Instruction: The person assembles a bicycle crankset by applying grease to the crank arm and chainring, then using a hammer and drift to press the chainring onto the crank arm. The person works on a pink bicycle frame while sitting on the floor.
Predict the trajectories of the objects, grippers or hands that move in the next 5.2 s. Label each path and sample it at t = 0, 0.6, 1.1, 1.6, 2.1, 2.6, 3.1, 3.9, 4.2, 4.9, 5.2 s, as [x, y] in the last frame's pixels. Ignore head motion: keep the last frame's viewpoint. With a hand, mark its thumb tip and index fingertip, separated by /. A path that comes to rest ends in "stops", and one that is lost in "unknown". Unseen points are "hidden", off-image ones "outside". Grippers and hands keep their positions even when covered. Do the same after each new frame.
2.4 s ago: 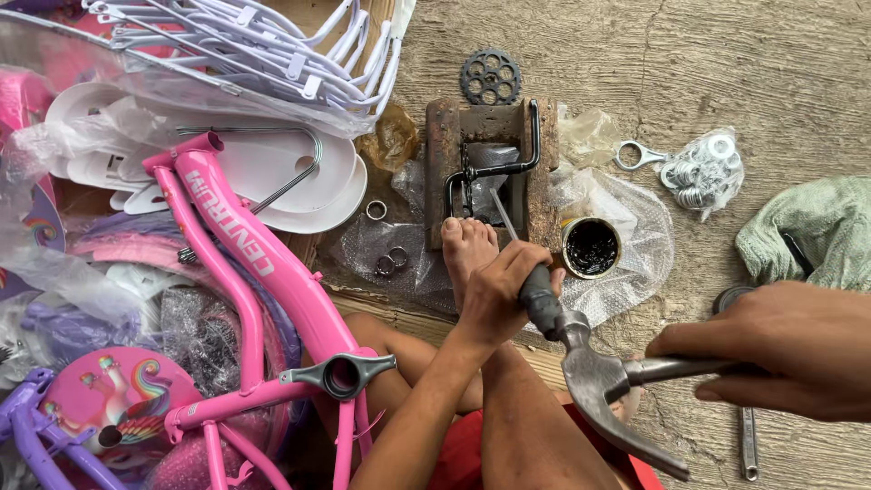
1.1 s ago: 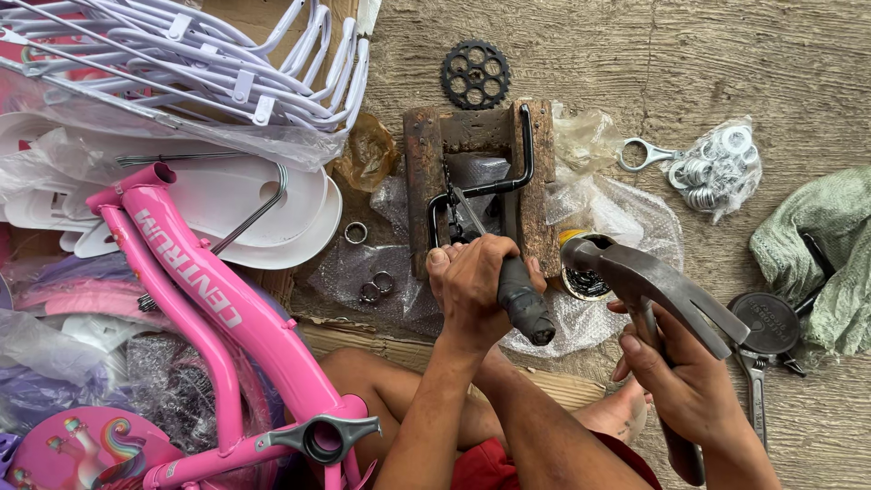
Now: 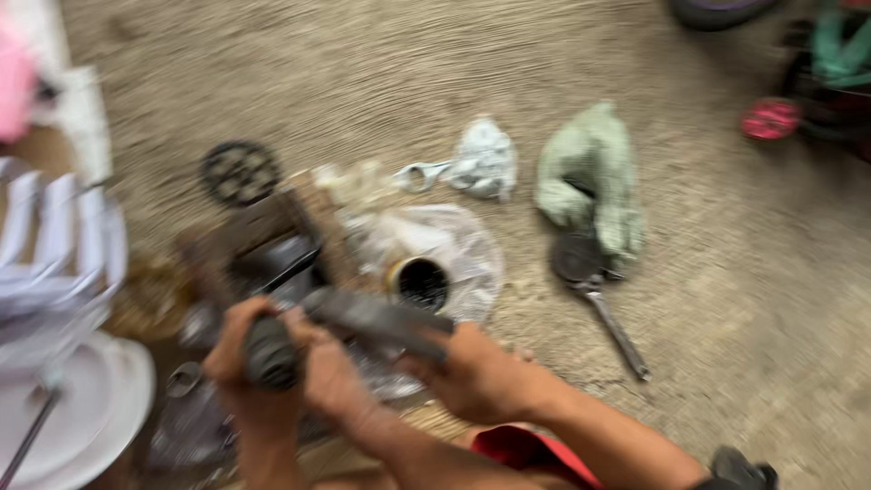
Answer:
steel claw hammer: [397, 333] [366, 477] [355, 473] outside [414, 421] [349, 402] [374, 364] [381, 320] [583, 231] hidden [408, 238]
black-handled flat screwdriver: [271, 343] [304, 323] [305, 315] [306, 302] [373, 321] [206, 204] [215, 215] [246, 226] [264, 235] [271, 244] [283, 265]
left hand: [297, 307]/[273, 305] [326, 297]/[306, 302] [326, 286]/[307, 287] [329, 273]/[312, 269] [401, 300]/[384, 298] [247, 190]/[231, 203] [252, 200]/[235, 214] [277, 217]/[263, 224] [294, 229]/[271, 231] [305, 235]/[282, 243] [318, 246]/[295, 248]
right hand: [408, 372]/[395, 349] [442, 381]/[418, 319] [471, 354]/[452, 307] [461, 348]/[444, 317] [534, 340]/[524, 294] [496, 309]/[473, 271] [485, 299]/[463, 273] [377, 336]/[362, 308] [311, 350]/[303, 337] [467, 183]/[443, 137] [473, 222]/[460, 175]

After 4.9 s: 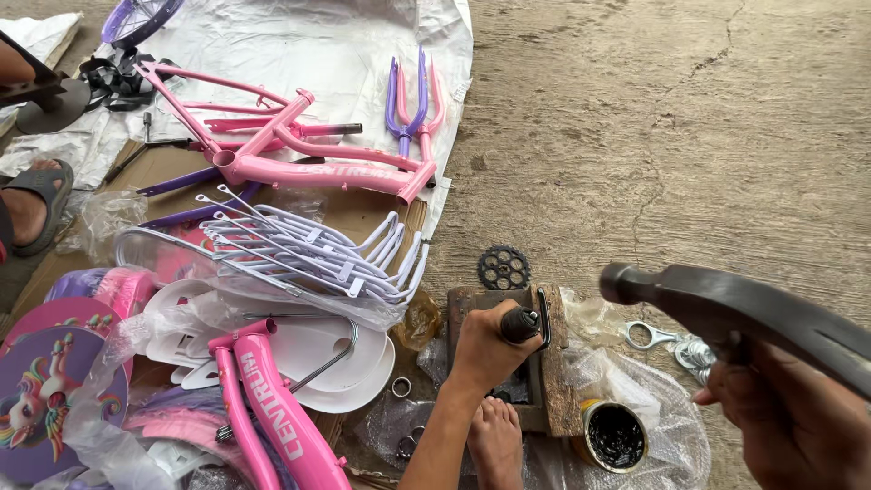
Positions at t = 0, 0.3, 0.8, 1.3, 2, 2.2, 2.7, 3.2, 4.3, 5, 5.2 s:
steel claw hammer: [742, 333] [714, 362] outside outside outside stops
black-handled flat screwdriver: [514, 327] [523, 345] outside outside stops
black crank with chainring: [528, 346] [528, 346] [528, 346] [505, 354] [516, 361] [502, 398] outside outside [510, 486] stops
left hand: [539, 333]/[519, 330] [553, 345]/[534, 338] outside [504, 359]/[470, 345] [455, 362]/[458, 355] [448, 406]/[466, 394] outside outside/[480, 484] outside/[508, 478] outside outside
right hand: [725, 358]/[712, 313] [704, 399]/[704, 350] outside outside outside/[721, 486] [662, 461]/[658, 424] [537, 365]/[521, 355] [524, 358]/[526, 360] [526, 363]/[530, 369] stops

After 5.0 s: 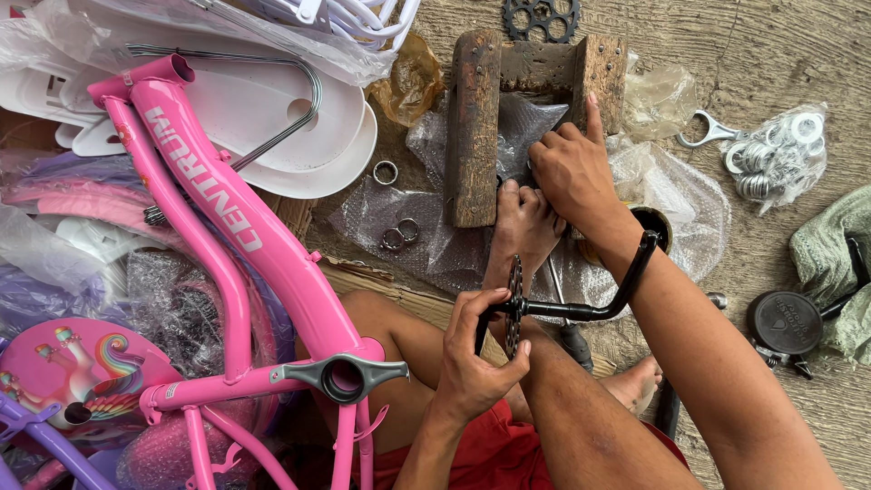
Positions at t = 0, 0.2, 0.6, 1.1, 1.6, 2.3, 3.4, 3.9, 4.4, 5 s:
black-handled flat screwdriver: [568, 323] [568, 323] [568, 323] [568, 323] [568, 323] [568, 323] [568, 323] [583, 324] [615, 323] [745, 326]
black crank with chainring: [544, 309] [544, 309] [542, 309] [534, 308] [517, 296] [469, 268] [507, 226] [535, 228] [533, 267] [526, 279]
left hand: [526, 345]/[504, 291] [530, 351]/[501, 293] [540, 355]/[493, 285] [522, 344]/[489, 282] [500, 313]/[478, 268] [457, 292]/[469, 278] [491, 252]/[473, 219] [516, 240]/[502, 207] [500, 276]/[499, 241] [492, 272]/[508, 241]
right hand: [538, 153]/[544, 163] [537, 155]/[544, 162] [532, 156]/[542, 160] [532, 155]/[542, 158] [529, 159]/[539, 160] [598, 165]/[605, 143] [507, 242]/[515, 220] [571, 335]/[574, 309] [613, 342]/[609, 311] [745, 359]/[764, 323]

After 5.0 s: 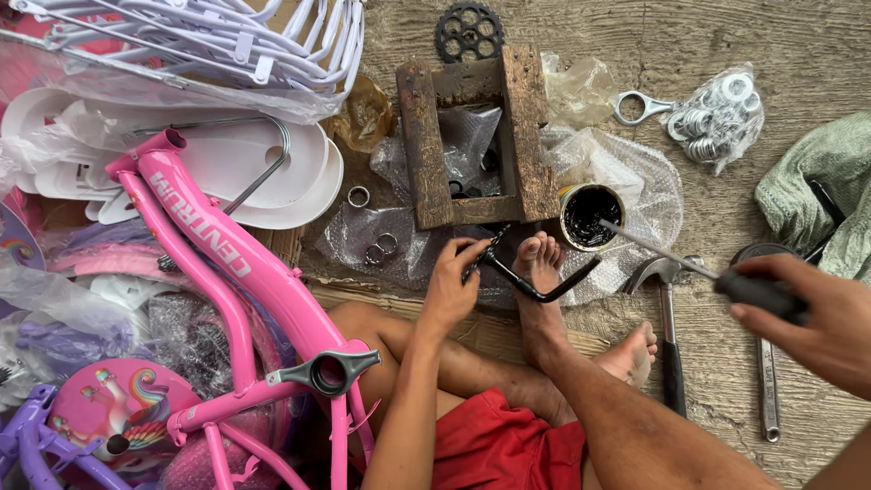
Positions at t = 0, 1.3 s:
black-handled flat screwdriver: [714, 279] [621, 207]
black crank with chainring: [509, 274] [484, 198]
left hand: [476, 272]/[486, 240] [478, 155]/[490, 157]
right hand: [727, 312]/[740, 275] [623, 257]/[625, 220]

